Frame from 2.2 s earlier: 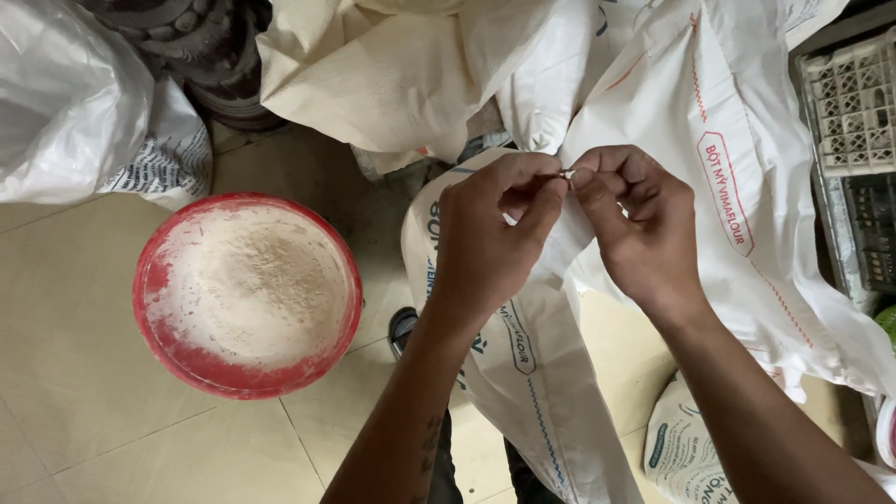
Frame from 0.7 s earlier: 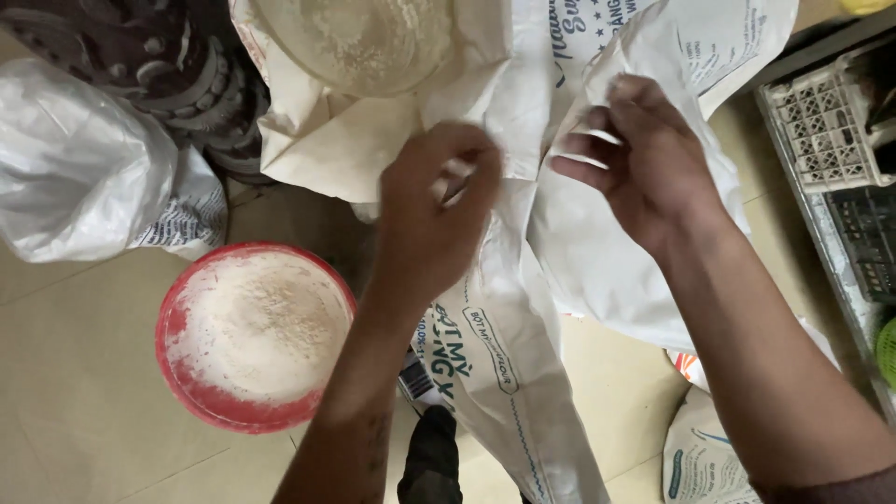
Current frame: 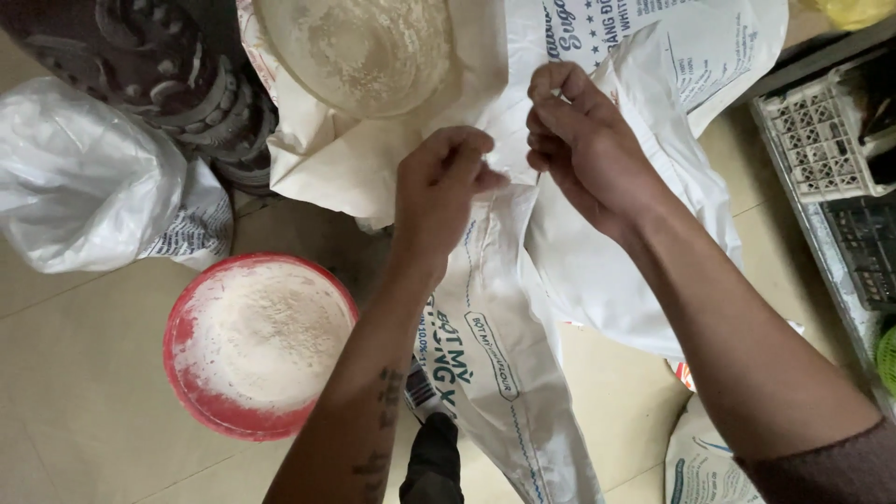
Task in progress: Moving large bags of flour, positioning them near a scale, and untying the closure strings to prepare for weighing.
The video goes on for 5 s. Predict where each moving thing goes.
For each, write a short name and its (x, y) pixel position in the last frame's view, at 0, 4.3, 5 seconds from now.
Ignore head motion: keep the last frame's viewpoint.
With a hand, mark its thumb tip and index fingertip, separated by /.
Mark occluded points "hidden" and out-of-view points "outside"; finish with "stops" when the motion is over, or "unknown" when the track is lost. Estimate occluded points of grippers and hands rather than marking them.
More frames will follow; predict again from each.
white flour sack with green print: (490, 357) (439, 248) (439, 248)
white closure string: (529, 133) outside outside
left hand: (482, 143)/(489, 151) outside outside
right hand: (532, 97)/(534, 103) outside outside

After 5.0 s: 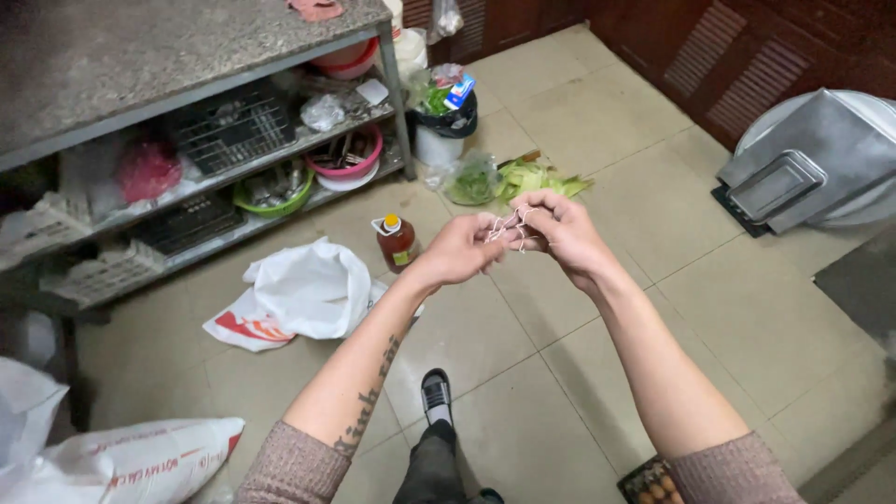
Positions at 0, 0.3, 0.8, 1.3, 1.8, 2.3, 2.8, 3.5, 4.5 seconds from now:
white closure string: (507, 228) (523, 125) outside outside outside hidden hidden hidden hidden
left hand: (510, 238)/(508, 234) (526, 132)/(526, 130) outside outside outside (422, 22)/(430, 19) (409, 10)/(409, 12) (360, 259)/(351, 264) outside
right hand: (523, 212)/(516, 203) (553, 177)/(558, 151) (548, 91)/(549, 92) outside outside (546, 1)/(547, 10) outside/(535, 6) (432, 92)/(426, 101) (194, 318)/(201, 322)

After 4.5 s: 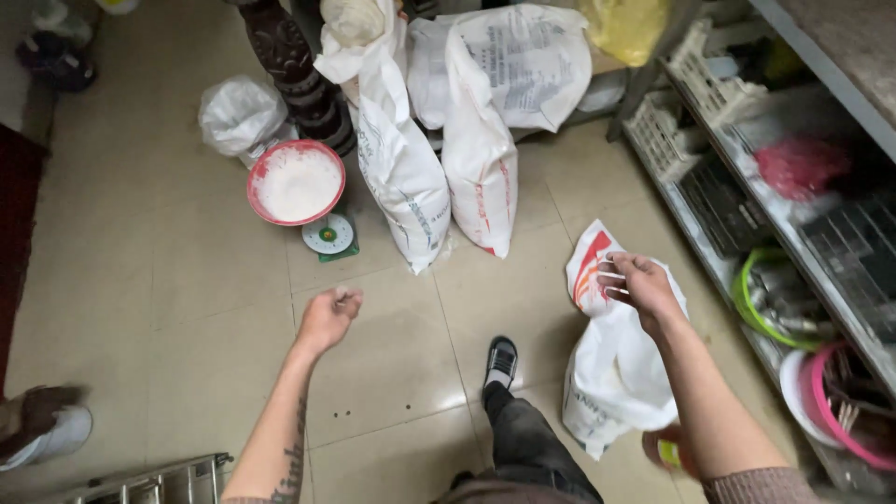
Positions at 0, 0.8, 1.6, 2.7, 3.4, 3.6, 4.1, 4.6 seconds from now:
white flour sack with red print: (479, 154) (479, 154) (476, 168) (472, 159) (477, 156) (476, 145) (476, 148) (456, 188)
left hand: (356, 301)/(354, 296) (381, 159)/(386, 159) (494, 122)/(477, 132) (478, 142)/(477, 152) (497, 146)/(503, 149) (511, 123)/(518, 125) (510, 133)/(510, 137) (515, 120)/(524, 123)
right hand: (615, 259)/(608, 261) (533, 74)/(534, 86) (526, 84)/(529, 102) (502, 175)/(506, 172) (516, 164)/(512, 164) (519, 153)/(515, 156) (512, 148)/(511, 153) (519, 156)/(518, 154)

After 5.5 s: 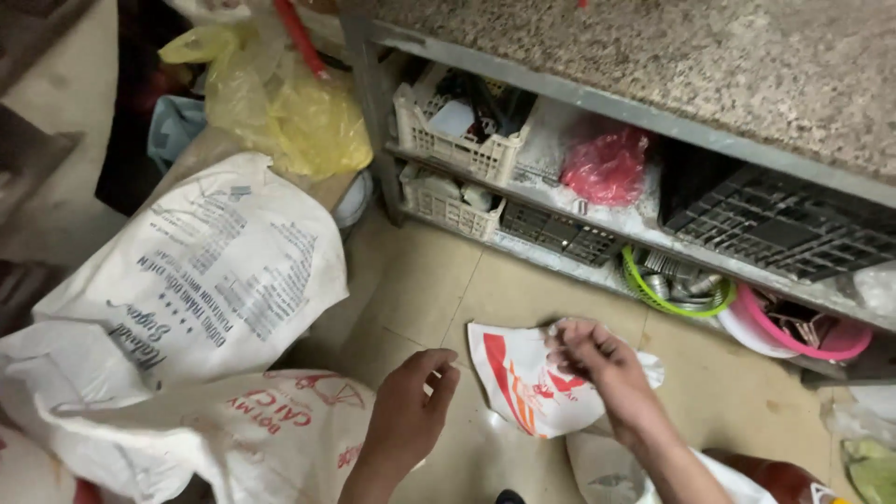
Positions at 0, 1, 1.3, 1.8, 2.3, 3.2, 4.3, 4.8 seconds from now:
white flour sack with red print: (259, 441) (259, 441) (259, 441) (259, 441) (259, 441) (245, 499) (248, 487) (246, 500)
razor blade: hidden (581, 206) (576, 204) (568, 201) (544, 349) outside outside outside
left hand: (451, 370)/(456, 359) (573, 224)/(572, 229) (577, 219)/(579, 218) (557, 205)/(552, 221) (542, 366)/(542, 374) outside outside outside
right hand: (567, 335)/(556, 335) (605, 280)/(598, 281) (616, 306)/(607, 305) (611, 303)/(602, 302) (578, 389)/(564, 387) outside outside outside

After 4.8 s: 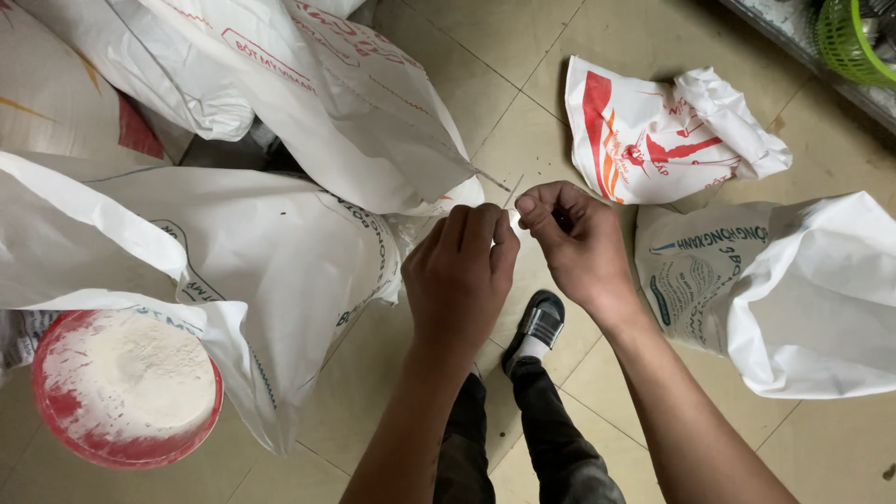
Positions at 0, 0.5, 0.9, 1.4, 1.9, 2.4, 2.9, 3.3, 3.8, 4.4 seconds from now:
white flour sack with red print: (343, 98) (346, 99) (346, 97) (349, 100) (355, 102) (356, 103) (354, 103) (355, 103) stops
left hand: (493, 211)/(494, 220) (506, 218)/(503, 227) (506, 220)/(504, 231) (519, 216)/(508, 226) (513, 218)/(504, 231) (512, 218)/(503, 233) (517, 217)/(507, 233) (513, 223)/(506, 244) (512, 217)/(505, 240) (510, 228)/(504, 249)
right hand: (521, 204)/(523, 216) (529, 204)/(529, 220) (530, 204)/(529, 220) (531, 208)/(525, 221) (531, 210)/(523, 220) (532, 209)/(524, 219) (538, 208)/(528, 218) (539, 210)/(530, 219) (542, 213)/(532, 221) (548, 212)/(540, 223)

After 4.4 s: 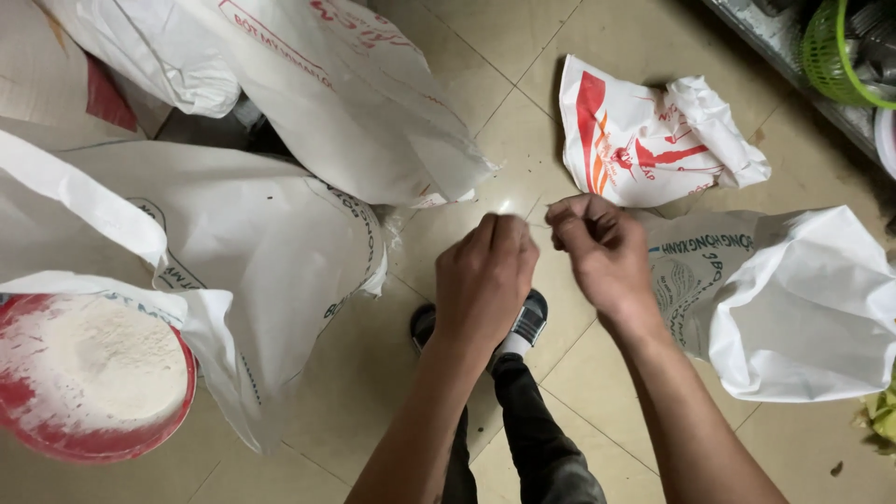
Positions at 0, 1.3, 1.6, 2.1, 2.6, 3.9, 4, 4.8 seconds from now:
white flour sack with red print: (350, 84) (350, 84) (350, 84) (350, 84) (350, 84) (332, 94) (341, 91) (345, 103)
razor blade: (532, 207) hidden outside outside outside hidden hidden hidden
left hand: (519, 226)/(512, 247) (819, 20)/(802, 32) outside outside outside (459, 161)/(467, 152) (456, 159)/(464, 149) (454, 146)/(460, 141)
right hand: (555, 211)/(546, 221) outside outside outside outside/(883, 56) (485, 181)/(477, 175) (480, 175)/(478, 171) (471, 154)/(479, 154)

